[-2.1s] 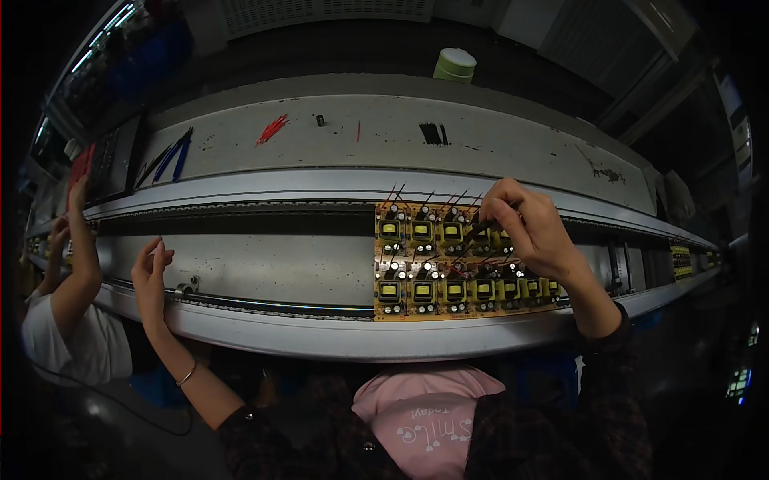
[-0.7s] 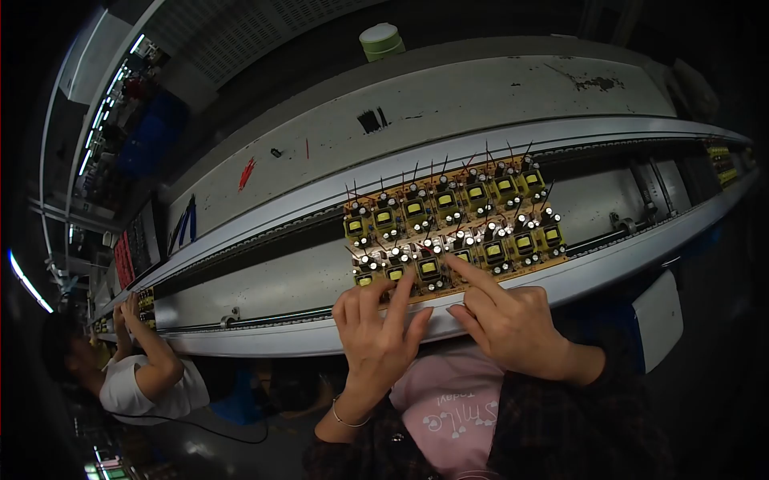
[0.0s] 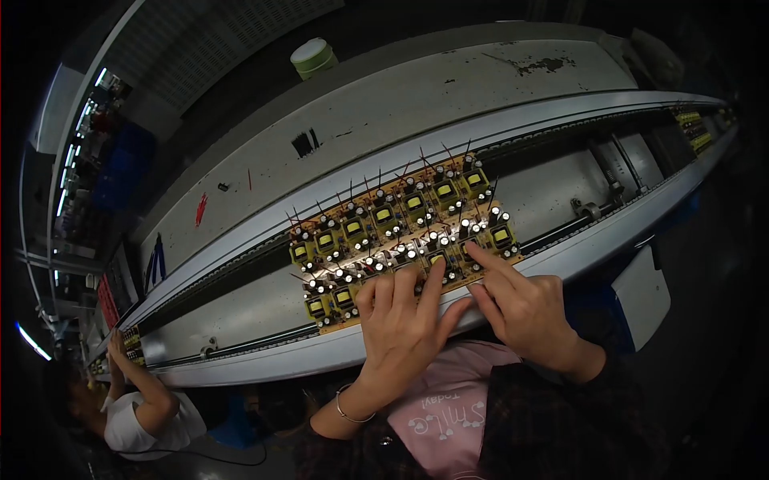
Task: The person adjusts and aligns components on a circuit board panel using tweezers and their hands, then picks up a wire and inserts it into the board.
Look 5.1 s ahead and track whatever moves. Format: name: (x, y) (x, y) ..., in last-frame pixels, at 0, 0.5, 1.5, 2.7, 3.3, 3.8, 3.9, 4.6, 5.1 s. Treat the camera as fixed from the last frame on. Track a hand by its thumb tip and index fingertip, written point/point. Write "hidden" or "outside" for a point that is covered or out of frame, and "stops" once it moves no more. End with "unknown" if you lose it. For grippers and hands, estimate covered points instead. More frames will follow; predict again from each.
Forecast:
black tweezers: hidden hidden hidden hidden (336, 236) (306, 244) (308, 238) (354, 223) (405, 206)
left hand: (459, 299)/(438, 259) (418, 305)/(399, 272) (297, 316)/(285, 297) (304, 313)/(293, 299) (295, 311)/(286, 298) (294, 312)/(289, 299) (295, 311)/(290, 298) (302, 310)/(299, 297) (313, 315)/(306, 303)
right hand: (482, 285)/(495, 290) (517, 261)/(517, 258) (443, 180)/(464, 183) (373, 205)/(401, 205) (329, 193)/(338, 216) (330, 263)/(323, 261) (331, 259)/(324, 258) (382, 248)/(373, 244) (462, 226)/(445, 226)

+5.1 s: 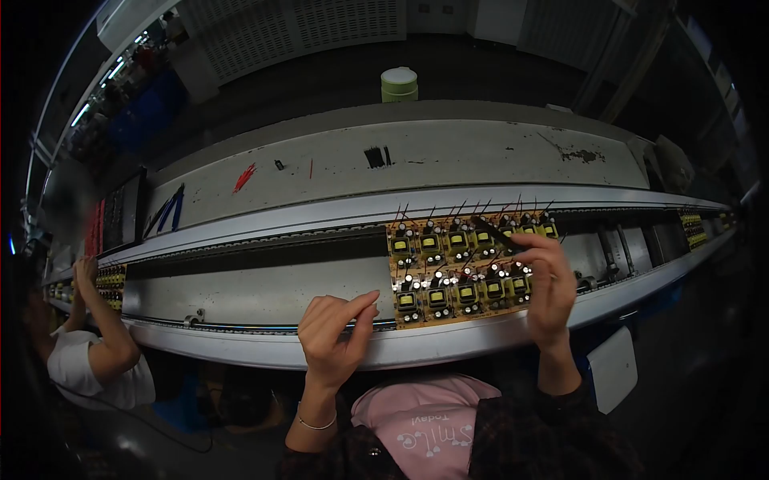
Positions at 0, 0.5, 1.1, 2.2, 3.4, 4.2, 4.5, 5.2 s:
black tweezers: (497, 235) (609, 293) (600, 293) (583, 258) (467, 164) (480, 156) (497, 158) (495, 162)
circuit board panel with yellow transformers: (484, 268) (488, 257) (484, 251) (455, 264) (483, 252) stops
left hand: (373, 312)/(377, 297) outside outside (698, 340)/(705, 344) (585, 304)/(587, 298) (586, 303)/(586, 300) (587, 304)/(586, 301) (586, 303)/(581, 304)
right hand: (539, 259)/(522, 258) (628, 235)/(619, 267) (589, 234)/(591, 273) (553, 237)/(573, 256) (461, 119)/(458, 155) (469, 118)/(470, 153) (480, 112)/(484, 149) (477, 116)/(482, 154)

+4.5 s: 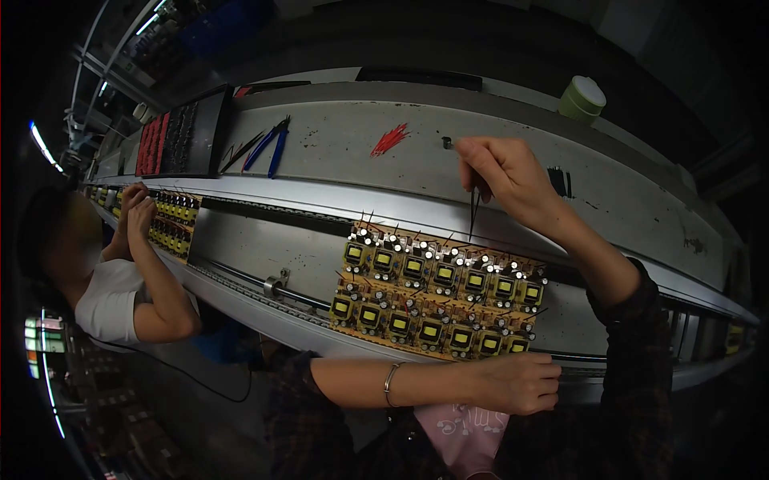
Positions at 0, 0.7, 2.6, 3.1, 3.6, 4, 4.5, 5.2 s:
black tweezers: (475, 203) (472, 207) (492, 201) (510, 174) (499, 223) (494, 223) (482, 230) (521, 202)
right hand: (458, 144)/(467, 188) (457, 148)/(465, 193) (476, 137)/(485, 188) (480, 164)/(500, 195) (496, 241)/(514, 237) (488, 239)/(505, 236) (470, 241)/(493, 239) (479, 219)/(512, 225)

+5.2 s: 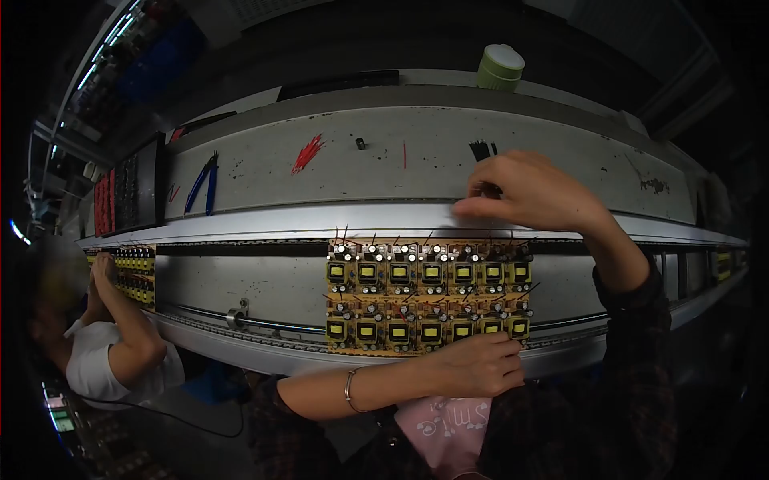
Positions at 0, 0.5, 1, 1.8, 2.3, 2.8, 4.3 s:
black tweezers: (490, 190) (493, 208) (499, 210) (507, 213) (512, 214) (502, 230) hidden
right hand: (454, 215)/(484, 213) (474, 226)/(508, 223) (481, 227)/(517, 222) (507, 240)/(510, 233) (497, 221)/(498, 216) (488, 242)/(516, 244) (552, 267)/(559, 286)

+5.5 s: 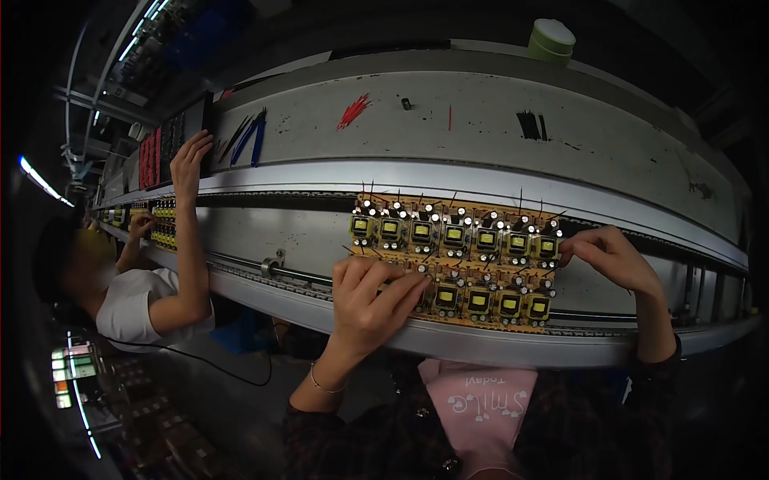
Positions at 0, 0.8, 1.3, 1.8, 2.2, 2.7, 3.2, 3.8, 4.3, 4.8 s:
black tweezers: hidden (610, 210) (535, 189) (549, 201) (554, 202) (578, 277) hidden hidden hidden hidden
left hand: (421, 282)/(420, 276) (439, 262)/(439, 248) (429, 271)/(429, 266) (429, 274)/(428, 267) (392, 264)/(391, 256) (359, 285)/(359, 275) (351, 297)/(349, 283) (362, 303)/(359, 285) (417, 321)/(413, 293) (487, 342)/(490, 306)
right hand: (569, 248)/(559, 254) (585, 209)/(582, 218) (523, 203)/(532, 203) (533, 207)/(544, 211) (534, 201)/(546, 208) (608, 242)/(557, 302) (415, 369)/(442, 362) unknown

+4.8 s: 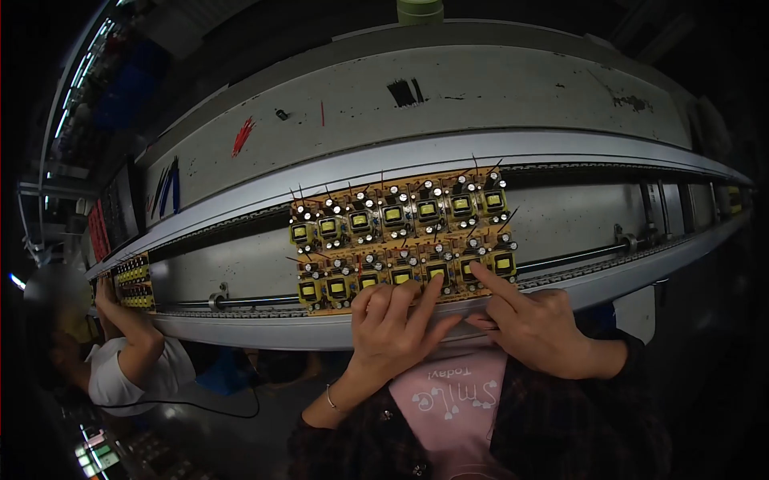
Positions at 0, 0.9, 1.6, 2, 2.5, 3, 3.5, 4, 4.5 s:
left hand: (454, 313)/(443, 275) (489, 312)/(477, 268) (417, 334)/(415, 317) (417, 336)/(417, 321) unknown
right hand: (486, 312)/(512, 317) (519, 283)/(550, 288) (475, 261)/(517, 241) (462, 266)/(507, 237) (425, 273)/(462, 233) (378, 280)/(423, 234) (347, 292)/(391, 241) (323, 294)/(366, 244) (376, 230)/(453, 256)

